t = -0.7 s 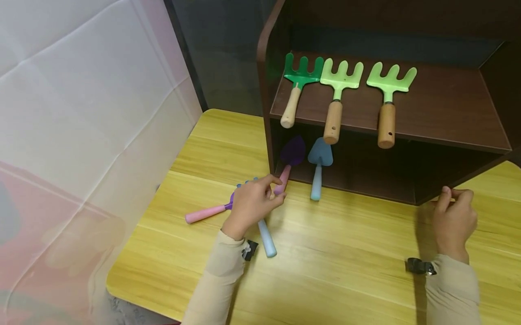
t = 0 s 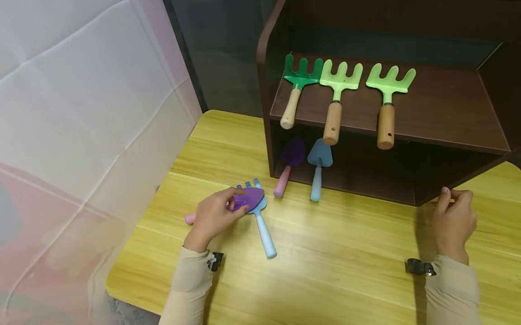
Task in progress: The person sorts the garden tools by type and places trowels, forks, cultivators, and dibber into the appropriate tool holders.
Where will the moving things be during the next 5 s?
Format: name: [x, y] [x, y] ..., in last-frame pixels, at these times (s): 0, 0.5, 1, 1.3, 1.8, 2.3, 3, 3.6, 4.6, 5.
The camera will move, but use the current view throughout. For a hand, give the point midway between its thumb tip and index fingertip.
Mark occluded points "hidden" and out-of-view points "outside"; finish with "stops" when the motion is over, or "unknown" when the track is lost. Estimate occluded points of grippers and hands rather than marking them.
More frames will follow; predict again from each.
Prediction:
purple trowel with pink handle: [241, 201] [241, 201] [241, 201] [241, 201] [241, 201] [241, 201] [224, 209] [225, 210] [226, 211] [223, 209]
left hand: [235, 201] [209, 204] [190, 213] [184, 214] [180, 219] [181, 219] [182, 223] [184, 223] [182, 229] [181, 227]

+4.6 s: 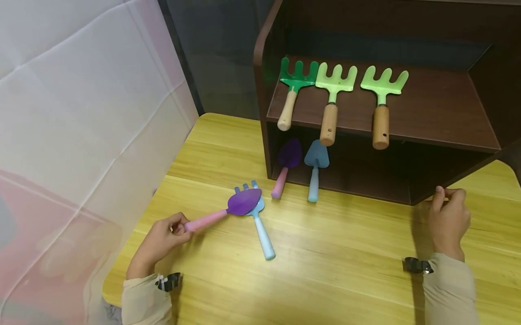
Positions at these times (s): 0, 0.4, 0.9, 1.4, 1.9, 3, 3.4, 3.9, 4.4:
purple trowel with pink handle: [226, 212] [224, 211] [226, 207] [236, 201] [252, 192] [299, 181] [313, 178] [320, 177] [330, 180]
left hand: [180, 232] [178, 230] [178, 228] [189, 221] [205, 211] [255, 197] [271, 194] [285, 194] [301, 196]

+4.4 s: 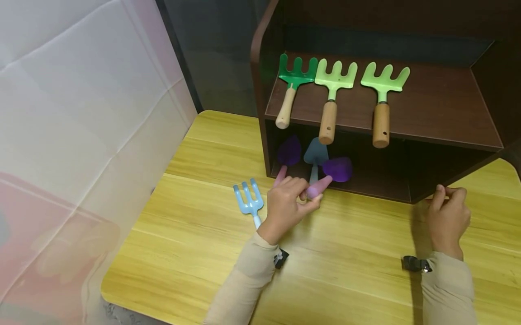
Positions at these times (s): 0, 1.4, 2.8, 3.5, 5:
purple trowel with pink handle: [330, 179] [343, 179] [347, 176] stops
left hand: [300, 195] [326, 198] [332, 207] [331, 209] [310, 205]

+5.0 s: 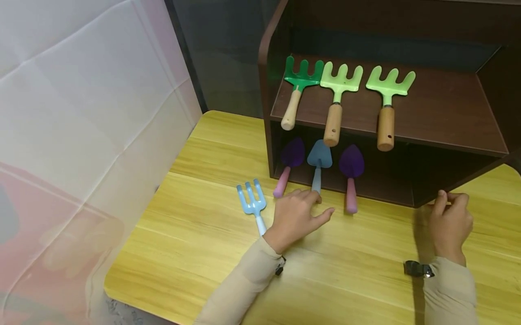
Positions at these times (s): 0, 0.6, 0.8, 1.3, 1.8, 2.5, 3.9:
left hand: [313, 206] [286, 209] [278, 211] [260, 223] [256, 240] [255, 251] [238, 245]

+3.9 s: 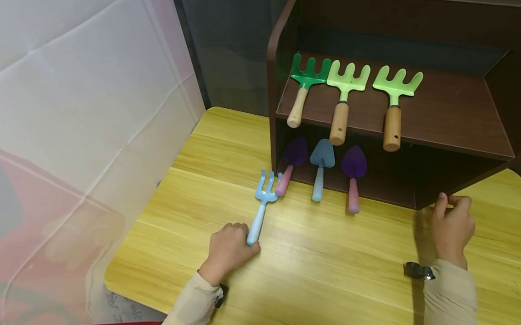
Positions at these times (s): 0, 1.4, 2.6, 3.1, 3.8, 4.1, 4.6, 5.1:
light blue garden fork: [262, 208] [238, 201] [267, 195] [302, 197] [358, 200] [380, 197] [412, 178] [430, 163]
left hand: [239, 242] [210, 221] [225, 216] [254, 215] [301, 215] [319, 216] [357, 202] [382, 193]

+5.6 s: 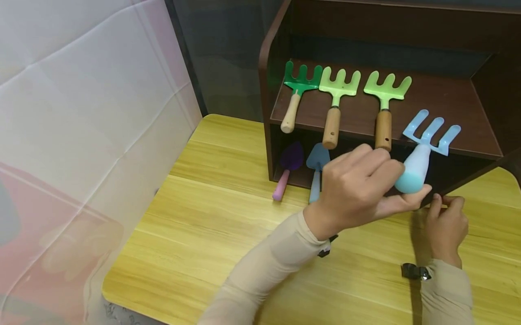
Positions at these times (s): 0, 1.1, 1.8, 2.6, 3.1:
light blue garden fork: [422, 150] [441, 130] [449, 126] stops
left hand: [393, 182] [426, 173] [442, 170] [434, 171] [438, 175]

